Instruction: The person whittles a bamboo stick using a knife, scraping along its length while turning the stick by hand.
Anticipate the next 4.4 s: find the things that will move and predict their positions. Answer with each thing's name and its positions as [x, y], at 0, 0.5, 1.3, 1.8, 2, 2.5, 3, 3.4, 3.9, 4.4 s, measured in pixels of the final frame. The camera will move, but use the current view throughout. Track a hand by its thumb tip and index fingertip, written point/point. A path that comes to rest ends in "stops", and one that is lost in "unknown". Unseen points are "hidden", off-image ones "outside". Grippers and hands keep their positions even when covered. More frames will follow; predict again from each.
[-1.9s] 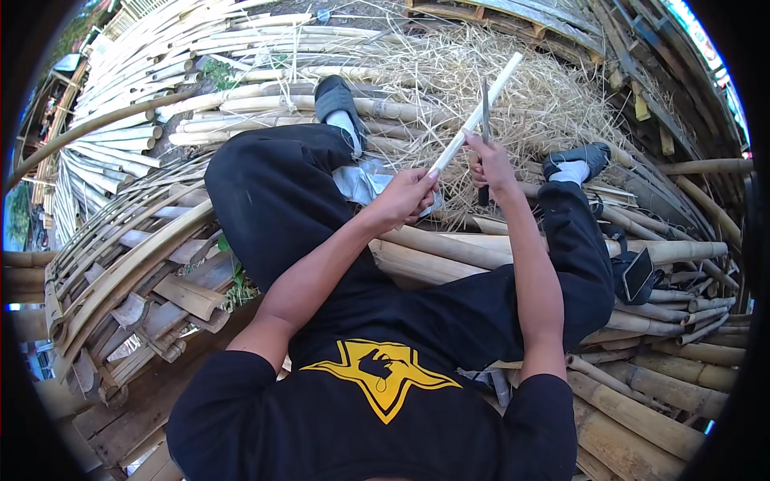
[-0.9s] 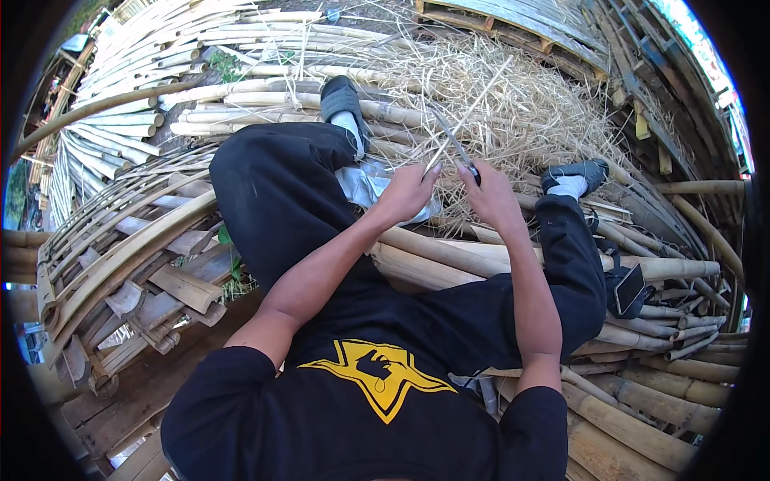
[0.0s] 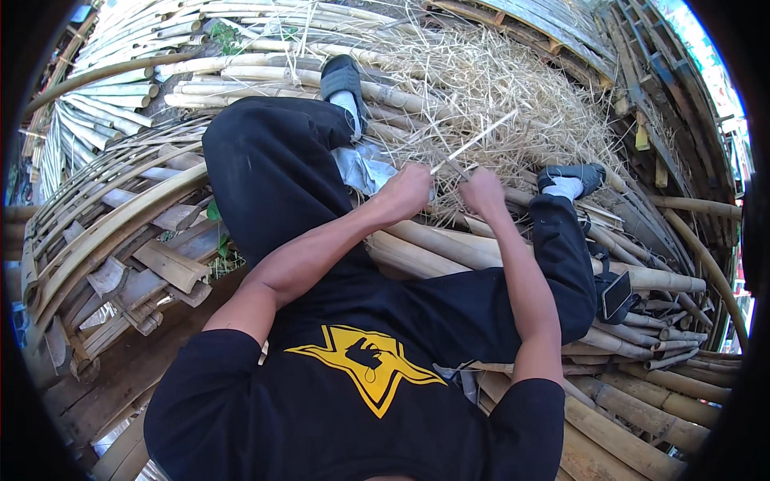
thin pale bamboo stick: [460, 152] [453, 181] [461, 158] [446, 163] [455, 159] [442, 141] [443, 173] [430, 185] [431, 174] [430, 151]
knife with a black handle: [457, 168] [543, 174] [458, 171] [498, 154] [512, 142] [453, 160] [487, 158] [500, 149] [520, 118] [430, 169]
left hand: [421, 187]/[423, 186] [410, 207]/[400, 206] [413, 187]/[412, 184] [405, 191]/[403, 189] [407, 201]/[402, 201] [393, 182]/[391, 181] [392, 204]/[390, 203] [369, 232]/[366, 229] [405, 205]/[388, 216] [409, 184]/[392, 198]
right hand: [465, 185]/[474, 186] [543, 184]/[549, 187] [468, 185]/[479, 184] [507, 168]/[513, 171] [516, 161]/[522, 166] [463, 174]/[470, 175] [496, 174]/[504, 175] [510, 163]/[516, 165] [519, 138]/[522, 142] [444, 188]/[456, 190]

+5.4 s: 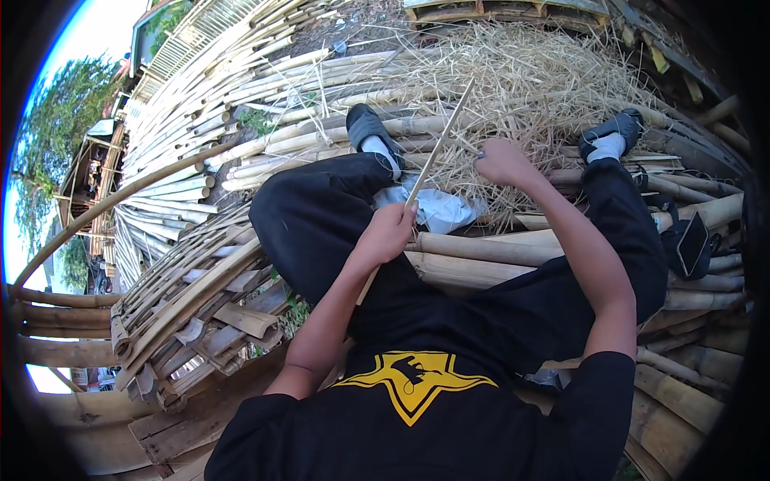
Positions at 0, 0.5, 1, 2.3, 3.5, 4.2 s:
thin pale bamboo stick: [428, 165] [458, 156] [427, 155] [467, 205] [430, 179] [473, 160]
knife with a black handle: [470, 149] [452, 196] [461, 162] [551, 145] [571, 135] [548, 102]
left hand: [417, 207]/[411, 228] [436, 201]/[429, 211] [414, 202]/[407, 213] [426, 258]/[416, 265] [397, 244]/[386, 255] [434, 215]/[423, 235]
right hand: [482, 164]/[491, 164] [473, 211]/[480, 207] [473, 175]/[481, 175] [558, 154]/[564, 156] [570, 143]/[576, 147] [519, 94]/[525, 111]

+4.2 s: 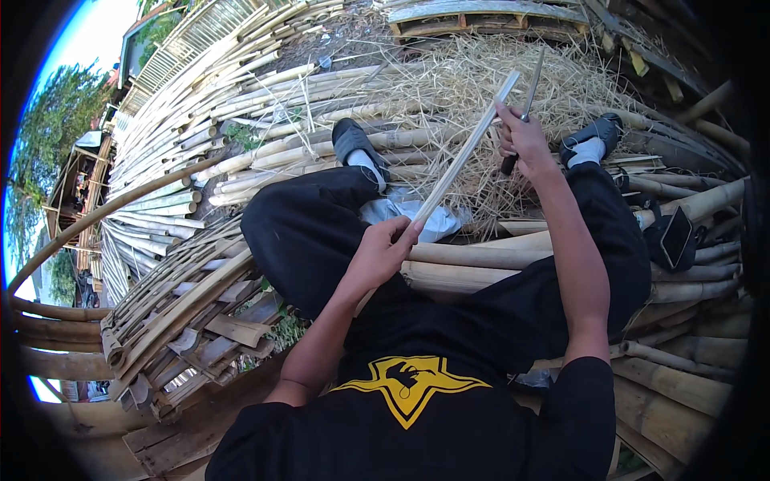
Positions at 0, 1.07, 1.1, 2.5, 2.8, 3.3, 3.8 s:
thin pale bamboo stick: [455, 170] [435, 117] [434, 117] [438, 95] [469, 121] [402, 98] [424, 156]
knife with a black handle: [526, 111] [602, 98] [602, 96] [519, 101] [492, 118] [465, 128] [472, 151]
left hand: [419, 224]/[409, 244] [379, 165]/[374, 169] [376, 165]/[373, 169] [440, 136]/[434, 134] [467, 162]/[462, 159] [385, 119]/[405, 145] [407, 156]/[406, 185]
right hand: [497, 105]/[503, 120] [579, 82]/[561, 77] [577, 82]/[560, 77] [490, 101]/[477, 106] [461, 120]/[454, 129] [481, 138]/[475, 128] [490, 143]/[467, 124]

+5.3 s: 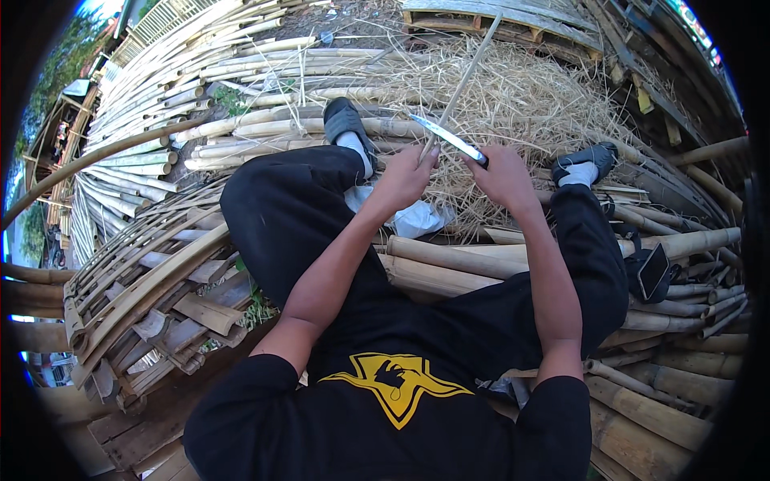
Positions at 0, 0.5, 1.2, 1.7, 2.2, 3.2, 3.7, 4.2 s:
thin pale bamboo stick: [448, 113] [460, 116] [467, 153] [472, 176] [467, 205] [433, 141] [468, 143] [465, 158]
knife with a black handle: [460, 144] [467, 148] [466, 171] [508, 162] [516, 168] [498, 106] [463, 162] [464, 167]
left hand: [436, 150]/[429, 169] [440, 161]/[428, 172] [447, 193]/[437, 201] [447, 210]/[433, 217] [421, 248]/[409, 254] [422, 189]/[407, 211] [449, 183]/[437, 202] [447, 200]/[435, 213]
right hand: [466, 159]/[483, 167] [478, 169]/[492, 172] [484, 191]/[492, 189] [522, 176]/[529, 176] [524, 177]/[533, 176] [500, 126]/[513, 142] [474, 179]/[485, 183] [483, 182]/[490, 182]

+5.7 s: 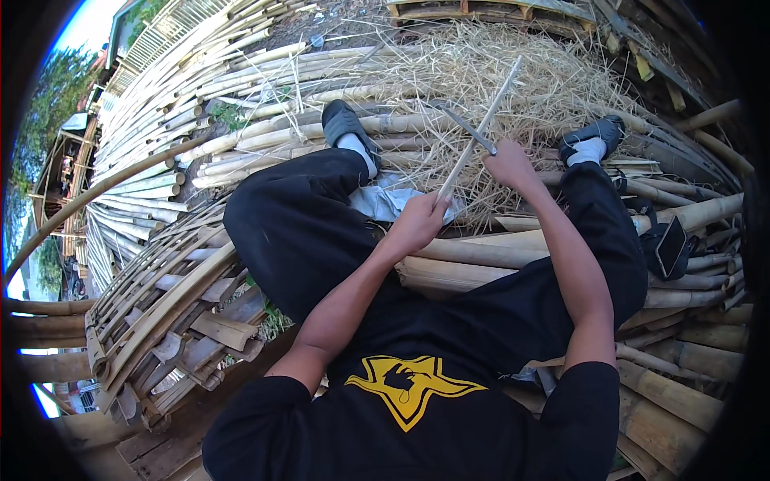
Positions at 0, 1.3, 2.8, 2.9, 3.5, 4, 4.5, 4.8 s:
thin pale bamboo stick: [467, 152] [446, 158] [454, 168] [458, 167] [491, 146] [457, 138] [451, 137] [450, 135]
knife with a black handle: [478, 137] [454, 172] [480, 134] [484, 131] [526, 117] [484, 126] [453, 163] [448, 169]
left hand: [449, 196]/[438, 213] [457, 189]/[446, 197] [465, 202]/[461, 199] [468, 201]/[467, 199] [466, 198]/[461, 219] [449, 180]/[450, 199] [448, 178]/[445, 195] [445, 180]/[442, 196]
right hand: [492, 155]/[502, 156] [468, 188]/[481, 191] [457, 147]/[464, 160] [459, 144]/[468, 157] [502, 114]/[513, 129] [481, 139]/[496, 156] [469, 177]/[481, 179] [467, 181]/[476, 180]

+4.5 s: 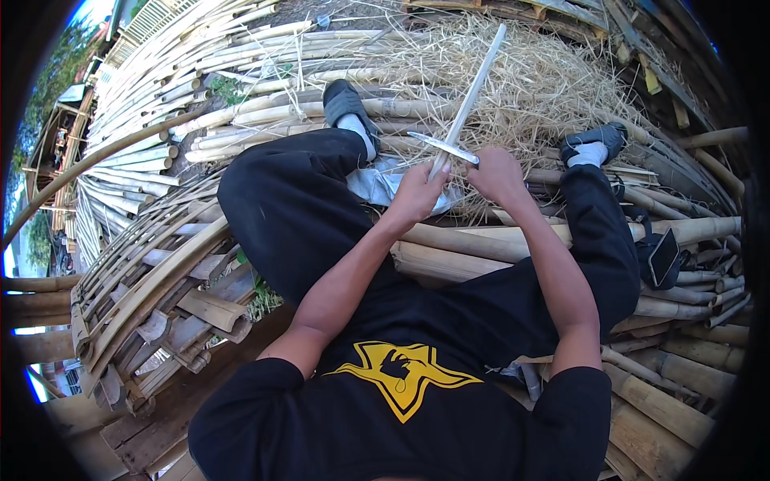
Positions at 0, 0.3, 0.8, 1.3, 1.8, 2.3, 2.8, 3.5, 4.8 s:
thin pale bamboo stick: [457, 125] [456, 123] [467, 148] [424, 121] [450, 142] [453, 147] [452, 135] [445, 131] [452, 141]
knife with a black handle: [456, 152] [450, 157] [513, 128] [446, 134] [435, 171] [470, 132] [474, 130] [444, 164] [483, 120]
left hand: [451, 166]/[446, 183] [447, 168]/[442, 183] [441, 198]/[433, 208] [413, 167]/[414, 184] [427, 184]/[418, 195] [428, 194]/[420, 205] [433, 184]/[429, 204] [425, 173]/[427, 198] [447, 165]/[451, 173]
right hand: [471, 167]/[482, 171] [469, 171]/[478, 171] [510, 150]/[515, 154] [451, 154]/[463, 158] [457, 176]/[464, 172] [485, 151]/[492, 151] [453, 141]/[454, 157] [452, 176]/[464, 180] [454, 125]/[454, 142]

